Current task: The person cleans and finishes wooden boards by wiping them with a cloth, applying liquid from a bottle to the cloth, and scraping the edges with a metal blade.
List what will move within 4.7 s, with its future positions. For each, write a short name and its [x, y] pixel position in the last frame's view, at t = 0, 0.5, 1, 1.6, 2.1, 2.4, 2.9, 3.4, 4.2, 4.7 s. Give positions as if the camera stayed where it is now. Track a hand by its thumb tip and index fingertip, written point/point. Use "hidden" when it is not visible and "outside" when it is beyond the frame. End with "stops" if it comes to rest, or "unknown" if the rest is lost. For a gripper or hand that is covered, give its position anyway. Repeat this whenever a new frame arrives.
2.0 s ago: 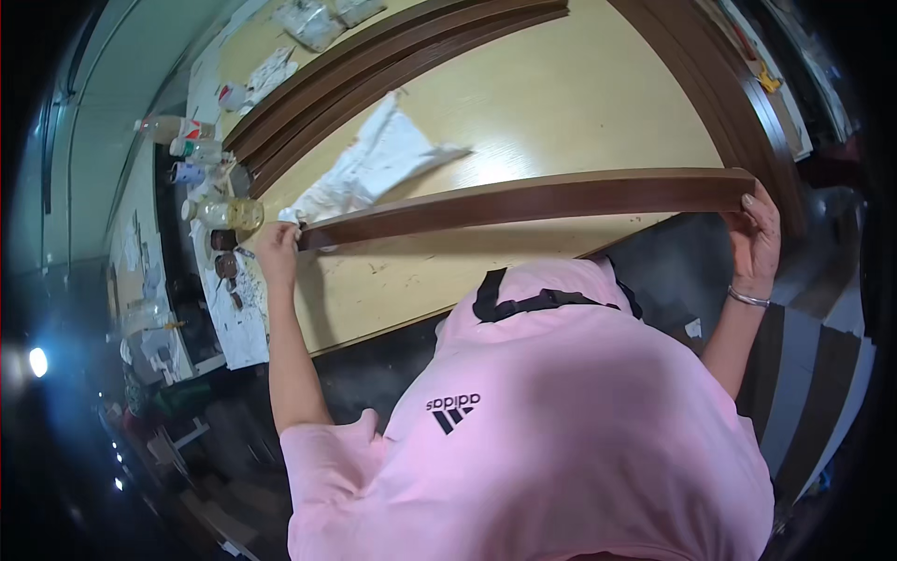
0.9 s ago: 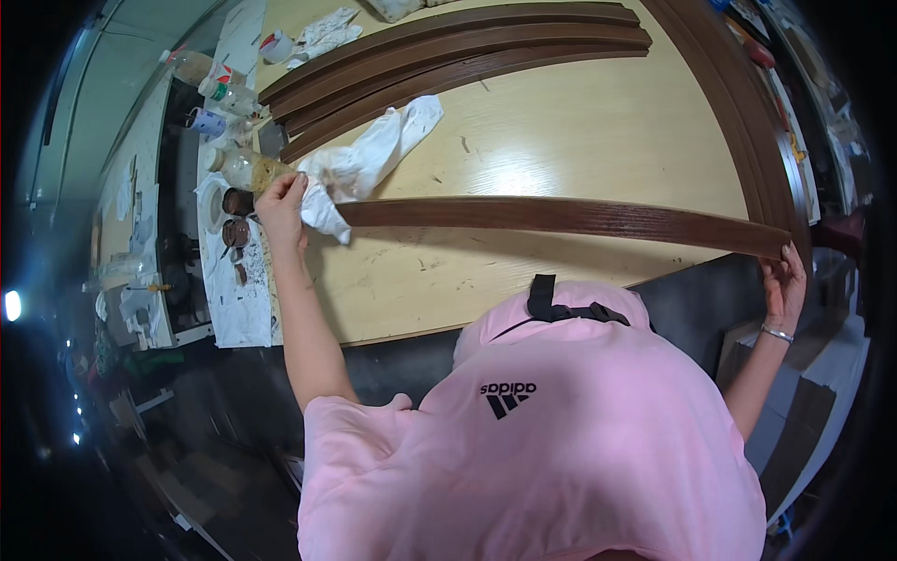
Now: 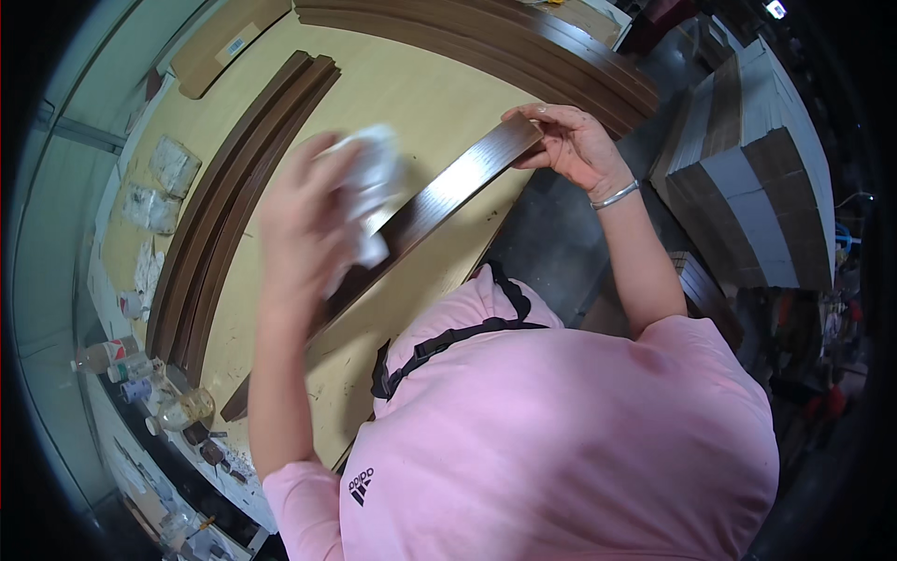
long brown wooden board: [399, 233] [403, 237] [366, 278] [360, 295] [367, 274] [341, 304] [371, 272] [402, 203] [347, 284] [374, 251]
stained white cloth: [364, 182] [367, 252] [418, 213] [220, 383] [246, 359] [217, 381] [222, 414] stops
left hand: [341, 189]/[357, 145] [377, 297]/[389, 282] [500, 225]/[486, 203] [240, 413]/[233, 415] [253, 389]/[244, 377] [223, 414]/[214, 405] [318, 346]/[280, 317] [315, 320]/[291, 311] [326, 329]/[309, 326] [255, 467]/[246, 471]
right hand: [545, 108]/[521, 111] [522, 124]/[507, 129] [540, 115]/[529, 122] [555, 124]/[549, 130] [564, 115]/[558, 122] [562, 114]/[556, 121] [547, 113]/[536, 119] [547, 78]/[530, 68] [543, 71]/[532, 70] [549, 25]/[528, 21]

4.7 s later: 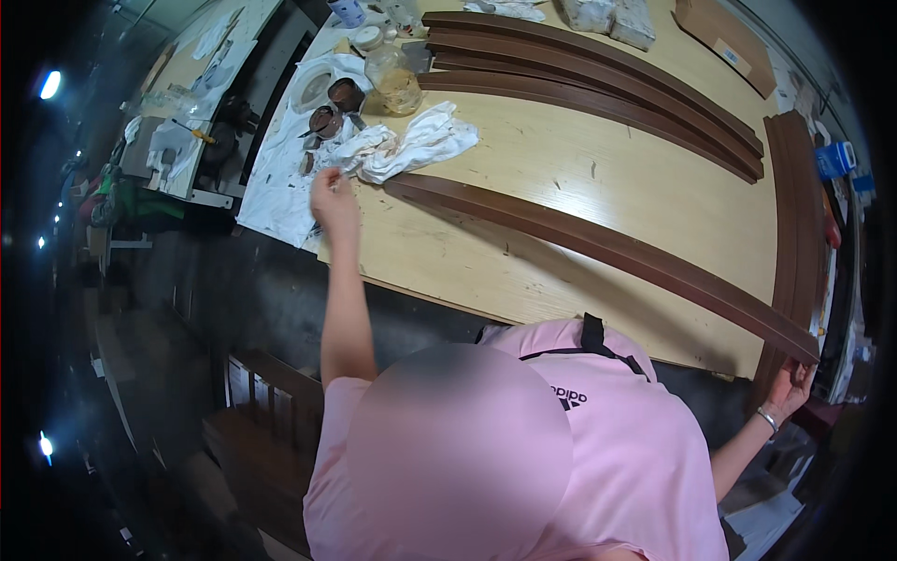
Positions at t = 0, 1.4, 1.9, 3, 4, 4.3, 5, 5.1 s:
long brown wooden board: [617, 250] [636, 280] [723, 326] [736, 340] [623, 258] [612, 252] [683, 289] [711, 305]
small grey sanding block: [306, 164] [326, 143] [789, 347] [781, 361] [572, 238] [411, 187] [603, 159] [726, 237]
left hand: [349, 181]/[336, 171] [335, 139]/[328, 130] [768, 329]/[783, 336] [761, 354]/[774, 363] [547, 241]/[574, 240] [400, 196]/[415, 188] [592, 162]/[608, 154] [703, 225]/[721, 224]
right hand: [813, 357]/[813, 340] [798, 380]/[799, 373] [780, 379]/[785, 352] [770, 369]/[777, 349] [791, 366]/[793, 341] [794, 364]/[796, 339] [790, 370]/[803, 339] [790, 375]/[799, 342]

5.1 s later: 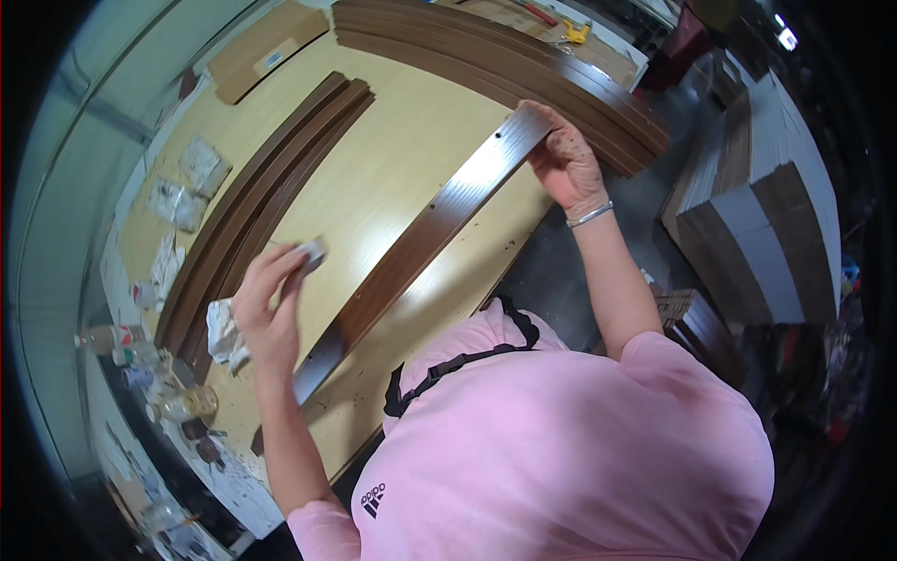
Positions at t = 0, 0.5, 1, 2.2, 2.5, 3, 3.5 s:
long brown wooden board: [409, 255] [455, 237] [438, 265] [402, 292] [390, 295] [392, 293] [409, 285]
small grey sanding block: [310, 254] [533, 138] [417, 237] [269, 424] [311, 369] [256, 456] [255, 468]
left hand: [296, 277]/[296, 258] [514, 140]/[525, 127] [408, 248]/[418, 233] [277, 428]/[275, 417] [307, 393]/[308, 373] [258, 465]/[254, 458] [258, 476]/[253, 469]
right hand: [554, 138]/[526, 104] [557, 168]/[540, 140] [541, 180]/[527, 163] [546, 153]/[529, 133] [555, 126]/[540, 109] [568, 107]/[556, 86] [584, 102]/[574, 85]

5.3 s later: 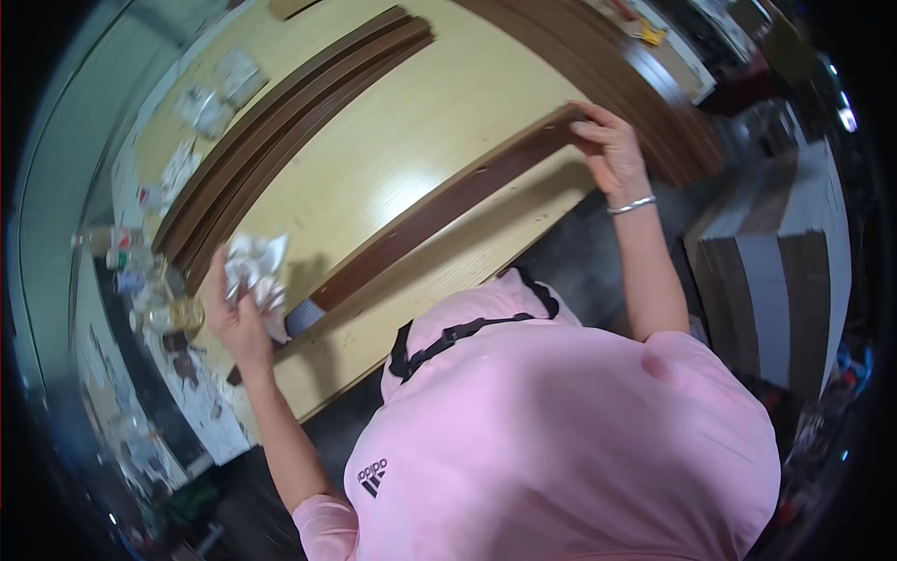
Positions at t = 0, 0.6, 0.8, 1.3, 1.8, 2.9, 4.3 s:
long brown wooden board: [418, 222] [461, 197] [436, 213] [434, 221] [416, 237] [343, 236] [267, 306]
stained white cloth: [258, 273] [440, 165] [279, 282] [547, 122] [265, 325] [319, 320] [271, 312]
left hand: [248, 286]/[236, 251] [437, 205]/[452, 179] [292, 303]/[293, 284] [609, 159]/[628, 148] [288, 343]/[282, 338] [276, 304]/[284, 300] [221, 403]/[213, 398]
right hand: [577, 126]/[572, 105] [580, 131]/[576, 116] [576, 125]/[573, 121] [589, 115]/[578, 111] [590, 119]/[594, 125] [570, 94]/[559, 94] [284, 327]/[268, 308]

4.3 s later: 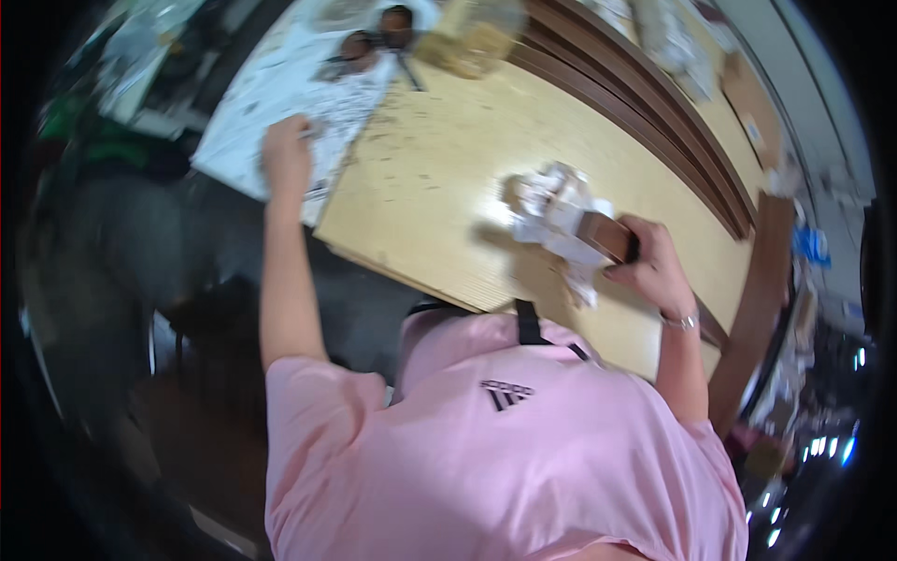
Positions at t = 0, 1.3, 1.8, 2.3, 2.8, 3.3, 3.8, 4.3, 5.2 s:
long brown wooden board: [624, 245] [685, 300] [685, 297] [689, 286] [691, 275] [679, 295] [668, 294] [641, 264] [666, 288]
stained white cloth: [549, 213] [549, 213] [549, 213] [549, 213] [549, 213] [549, 213] [549, 213] [549, 213] [620, 225]
small grey sanding block: [308, 129] [705, 234] [670, 234] [670, 238] [658, 273] [630, 252] [610, 255] [326, 124] [310, 131]
left hand: [301, 142]/[304, 126] [599, 213]/[641, 216] [591, 236]/[625, 228] [606, 235]/[631, 217] [599, 282]/[626, 255] [613, 253]/[626, 240] [604, 242]/[609, 244] [341, 126]/[328, 111] [592, 237]/[601, 226]
right hand: [612, 274]/[612, 240] [639, 314]/[641, 269] [650, 311]/[654, 273] [655, 308]/[658, 260] [660, 285]/[663, 246] [651, 310]/[654, 269] [639, 311]/[643, 269] [616, 275]/[621, 240] [581, 271]/[597, 235]

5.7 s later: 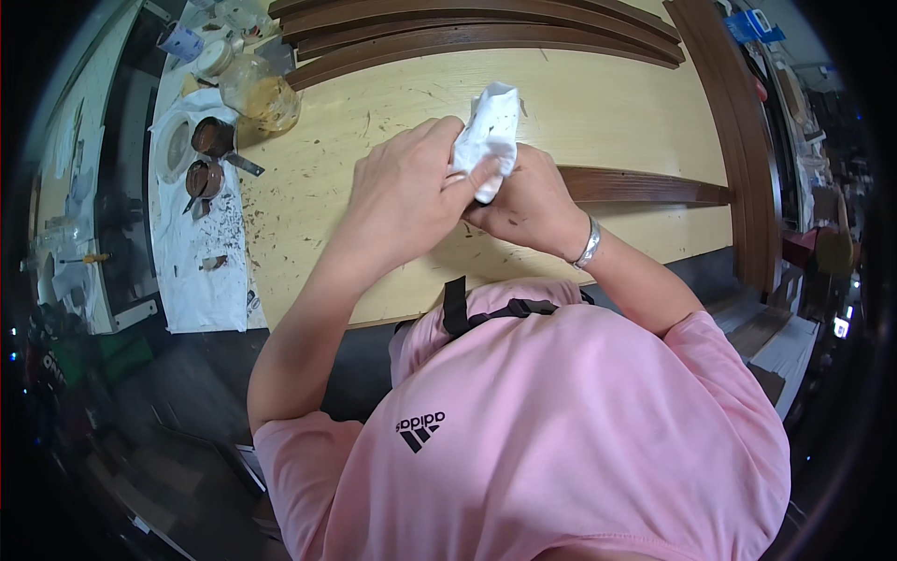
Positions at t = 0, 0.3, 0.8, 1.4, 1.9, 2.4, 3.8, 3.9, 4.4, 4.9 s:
long brown wooden board: [582, 184] [588, 193] [602, 157] [660, 191] [661, 148] [644, 159] [619, 208] [615, 209] [581, 197] [587, 172]
stained white cloth: [486, 140] [355, 205] [377, 100] [487, 210] [381, 191] [427, 245] [435, 262] [430, 264] [422, 255] [413, 182]
left hand: [485, 183]/[464, 150] [365, 208]/[366, 184] [394, 199]/[383, 162] [534, 153]/[538, 135] [418, 187]/[414, 165] [447, 146]/[477, 126] [498, 227]/[506, 162] [491, 224]/[501, 160] [471, 206]/[473, 154] [444, 202]/[436, 176]
right hand: [464, 208]/[466, 153] [478, 220]/[480, 179] [548, 206]/[544, 137] [604, 247]/[602, 161] [604, 211]/[608, 124] [584, 201]/[597, 125] [588, 202]/[615, 146] [587, 203]/[614, 147] [569, 196]/[585, 144] [548, 182]/[557, 120]

